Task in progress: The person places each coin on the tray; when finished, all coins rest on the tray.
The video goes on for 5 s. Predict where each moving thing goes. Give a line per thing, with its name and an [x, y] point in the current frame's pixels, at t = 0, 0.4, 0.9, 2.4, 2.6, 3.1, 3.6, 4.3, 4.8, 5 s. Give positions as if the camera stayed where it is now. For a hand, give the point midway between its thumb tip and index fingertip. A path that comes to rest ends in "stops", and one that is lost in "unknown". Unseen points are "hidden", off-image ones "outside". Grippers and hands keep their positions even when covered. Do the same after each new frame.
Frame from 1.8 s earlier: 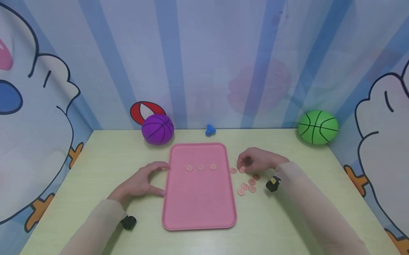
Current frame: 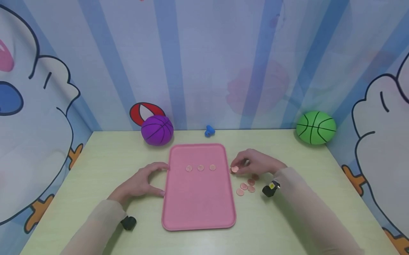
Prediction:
copper coin: [235, 169] [221, 168] [207, 171] [193, 180] [191, 179] stops
right hand: [231, 167] [218, 165] [206, 168] [192, 174] [191, 174] [189, 174] [189, 174] [216, 165] [232, 165] [230, 167]

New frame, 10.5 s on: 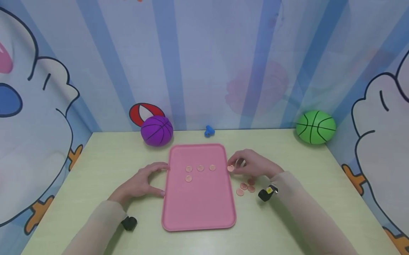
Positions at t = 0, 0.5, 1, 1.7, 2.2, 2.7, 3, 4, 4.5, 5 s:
copper coin: [231, 168] [218, 171] [209, 176] [204, 179] [204, 179] [203, 179] stops
right hand: [227, 166] [215, 168] [207, 173] [202, 175] [203, 174] [203, 174] [202, 174] [201, 174] [212, 165] [236, 166]

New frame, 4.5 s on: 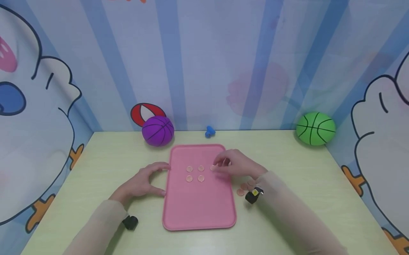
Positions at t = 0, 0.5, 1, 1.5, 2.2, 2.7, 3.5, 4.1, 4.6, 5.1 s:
right hand: [213, 165] [237, 167] [250, 172] stops

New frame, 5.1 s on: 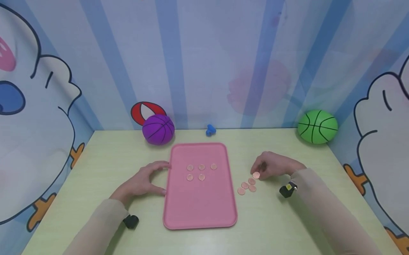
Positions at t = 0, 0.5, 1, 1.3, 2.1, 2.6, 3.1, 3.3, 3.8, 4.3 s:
copper coin: [256, 175] [255, 173] [241, 171] [231, 172] [217, 174] [218, 175] [216, 176] stops
right hand: [250, 172] [250, 171] [237, 169] [228, 170] [215, 172] stops

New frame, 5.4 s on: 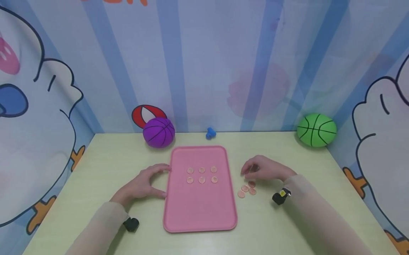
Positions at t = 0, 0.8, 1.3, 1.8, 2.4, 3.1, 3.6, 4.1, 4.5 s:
right hand: [240, 173] [247, 179] [248, 179] [247, 179] [248, 178] [248, 178] [247, 176] stops

